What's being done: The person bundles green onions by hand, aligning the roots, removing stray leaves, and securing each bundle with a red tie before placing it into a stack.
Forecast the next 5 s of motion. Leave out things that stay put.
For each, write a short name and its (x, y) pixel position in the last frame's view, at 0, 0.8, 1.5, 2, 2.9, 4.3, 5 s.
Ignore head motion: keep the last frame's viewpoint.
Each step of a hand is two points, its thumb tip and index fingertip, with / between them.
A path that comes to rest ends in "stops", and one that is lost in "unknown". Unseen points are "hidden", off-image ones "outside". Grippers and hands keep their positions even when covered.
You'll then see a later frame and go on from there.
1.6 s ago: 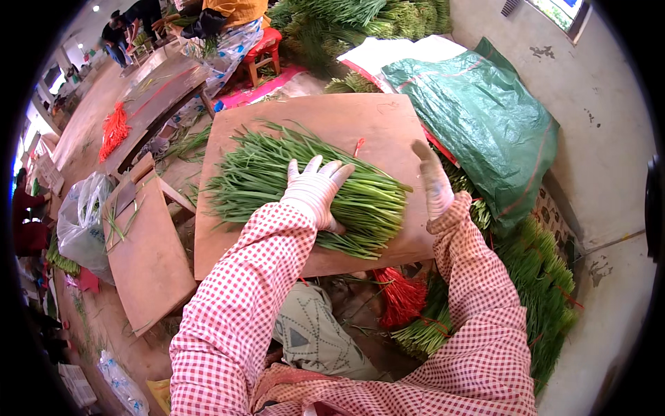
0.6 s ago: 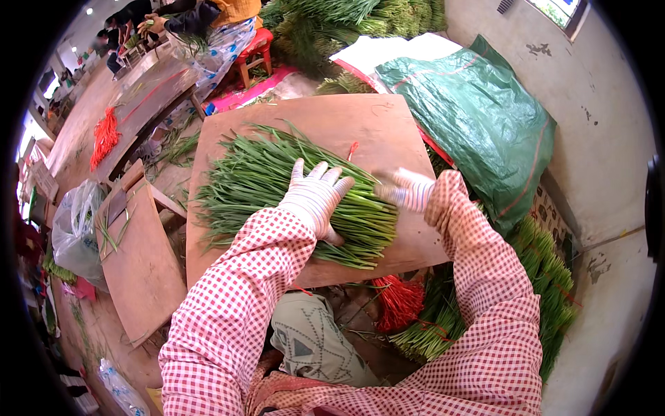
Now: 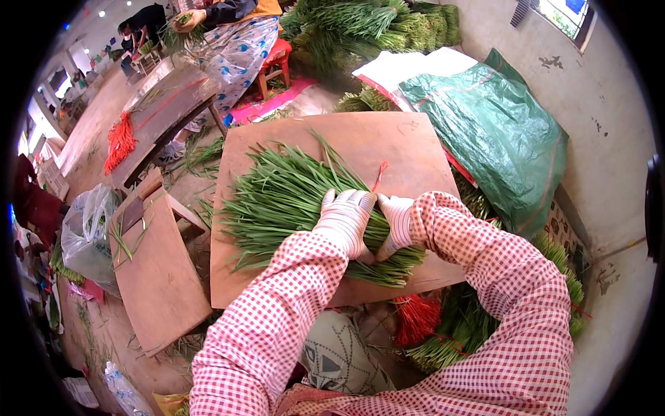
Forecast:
bundle of green onions: (320, 213) (323, 222) (324, 226) (311, 225) (315, 222) (312, 234) (310, 237)
red tie: (380, 175) (380, 175) (379, 183) (359, 211) (353, 223) (365, 230) (374, 223)
left hand: (369, 258)/(370, 195) (361, 257)/(365, 197) (365, 257)/(363, 202) (364, 249)/(368, 197) (359, 257)/(357, 204) (366, 256)/(370, 205) (369, 263)/(369, 209)
right hand: (382, 262)/(381, 203) (382, 234)/(370, 203) (388, 163)/(390, 160) (378, 249)/(372, 200) (368, 277)/(364, 248) (366, 258)/(377, 212) (367, 245)/(380, 203)

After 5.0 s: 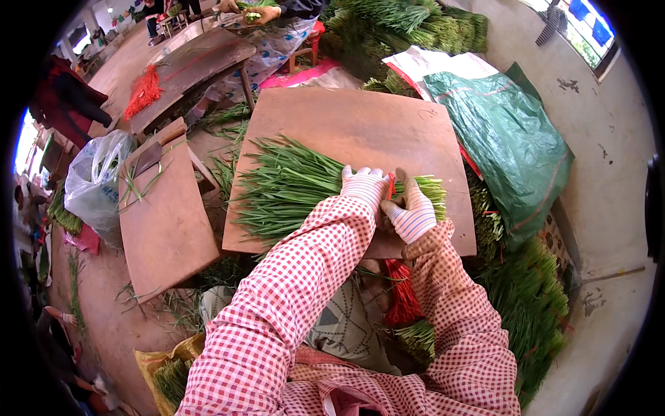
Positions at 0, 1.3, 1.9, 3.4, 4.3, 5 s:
bundle of green onions: (330, 192) (334, 190) (333, 188) (338, 197) (344, 197) (334, 194)
red tie: (391, 187) (398, 193) (399, 187) (392, 201) (382, 218) (381, 220)
left hand: (382, 224)/(387, 176) (382, 226)/(398, 177) (386, 223)/(394, 177) (389, 210)/(384, 227) (385, 227)/(385, 229) (380, 250)/(381, 254)
right hand: (383, 204)/(399, 171) (390, 205)/(402, 180) (393, 194)/(403, 174) (400, 210)/(394, 213) (427, 202)/(427, 193) (407, 240)/(413, 241)

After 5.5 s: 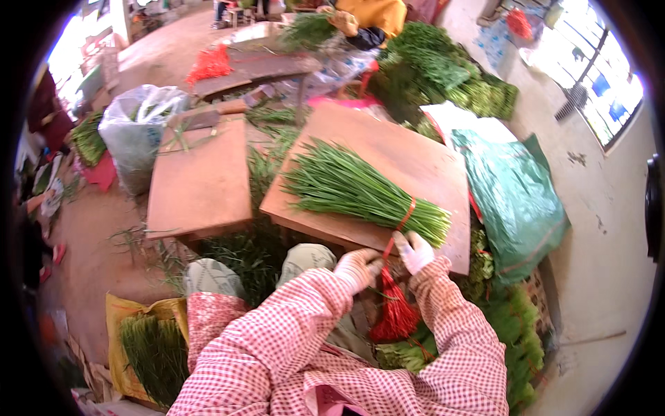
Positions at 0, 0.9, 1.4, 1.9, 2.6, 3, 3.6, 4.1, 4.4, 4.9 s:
bundle of green onions: (366, 192) (385, 215) (386, 216) (388, 224) (359, 144) (339, 196) (337, 194) (340, 195) (343, 202) (361, 206)
red tie: (400, 226) (406, 241) (398, 241) hidden hidden (394, 209) (393, 210) (393, 211) (387, 227) hidden
left hand: (382, 265)/(384, 265) (393, 235)/(375, 214) (386, 238)/(357, 231) (400, 256)/(372, 228) (392, 200)/(383, 179) (423, 247)/(422, 210) (374, 229)/(396, 193) (375, 222)/(391, 190) (373, 225)/(394, 195) (372, 224)/(382, 201)
right hand: (391, 240)/(396, 246) (439, 212)/(432, 223) (402, 227)/(406, 230) (385, 275)/(396, 236) (393, 187)/(381, 164) (391, 228)/(399, 185) (403, 213)/(395, 222) (393, 222)/(389, 227) (370, 265)/(368, 271) (377, 280)/(372, 271)

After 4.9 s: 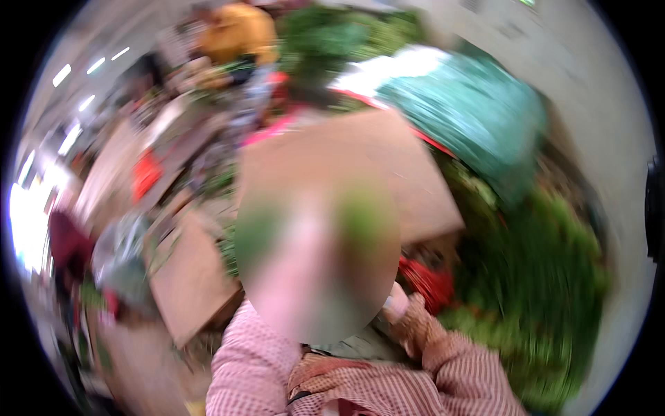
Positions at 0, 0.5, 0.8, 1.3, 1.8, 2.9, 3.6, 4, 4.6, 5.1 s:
bundle of green onions: (312, 229) (411, 265) (432, 297) (564, 286) (555, 310) (533, 278) (533, 278) hidden hidden hidden
red tie: hidden hidden hidden hidden hidden hidden (449, 299) (429, 290) (330, 241) (315, 235)
left hand: (328, 241)/(325, 213) (428, 306)/(449, 301) (434, 324)/(469, 317) (342, 253)/(347, 217) (325, 264)/(325, 232) (357, 244)/(378, 209) (369, 244)/(380, 205) (383, 249)/(385, 214) (216, 302)/(197, 288) outside
right hand: (362, 288)/(356, 281) (464, 288)/(420, 289) (464, 298)/(431, 294) (557, 304)/(577, 291) (549, 323)/(571, 310) (444, 292)/(450, 284) (460, 312)/(465, 309) (442, 289)/(438, 281) (332, 150)/(322, 145) (299, 223)/(289, 186)

